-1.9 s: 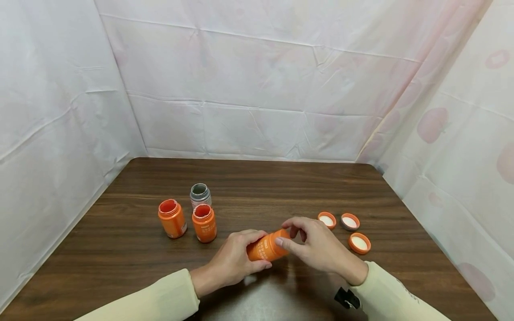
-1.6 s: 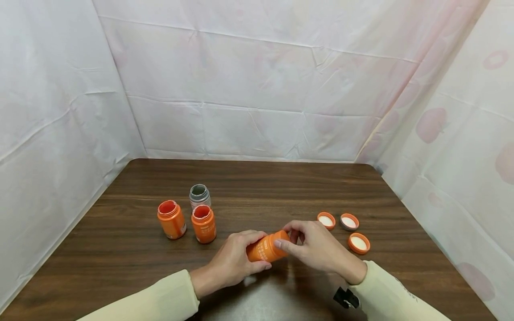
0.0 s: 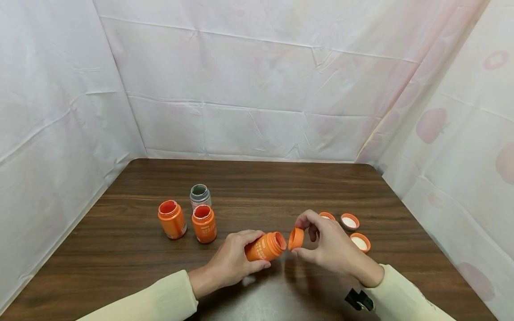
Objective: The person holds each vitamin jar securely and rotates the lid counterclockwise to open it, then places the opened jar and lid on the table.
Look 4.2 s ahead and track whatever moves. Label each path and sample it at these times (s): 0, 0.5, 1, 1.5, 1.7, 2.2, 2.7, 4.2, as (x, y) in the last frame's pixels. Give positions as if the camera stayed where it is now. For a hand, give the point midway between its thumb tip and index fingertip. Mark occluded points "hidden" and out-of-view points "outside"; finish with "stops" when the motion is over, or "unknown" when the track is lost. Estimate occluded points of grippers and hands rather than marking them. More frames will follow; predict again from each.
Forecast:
orange vitamin jar: (264, 248) (264, 247) (261, 242) (254, 239) (250, 239) (240, 240) (231, 242) hidden
orange jar lid with white liner: (296, 239) (299, 236) (302, 235) (308, 233) (309, 233) (315, 233) (321, 233) hidden
left hand: (268, 253) (267, 250) (265, 246) (258, 243) (254, 243) (243, 244) (233, 246) unknown
right hand: (294, 243) (296, 240) (301, 240) (305, 236) (307, 237) (313, 237) (319, 236) unknown

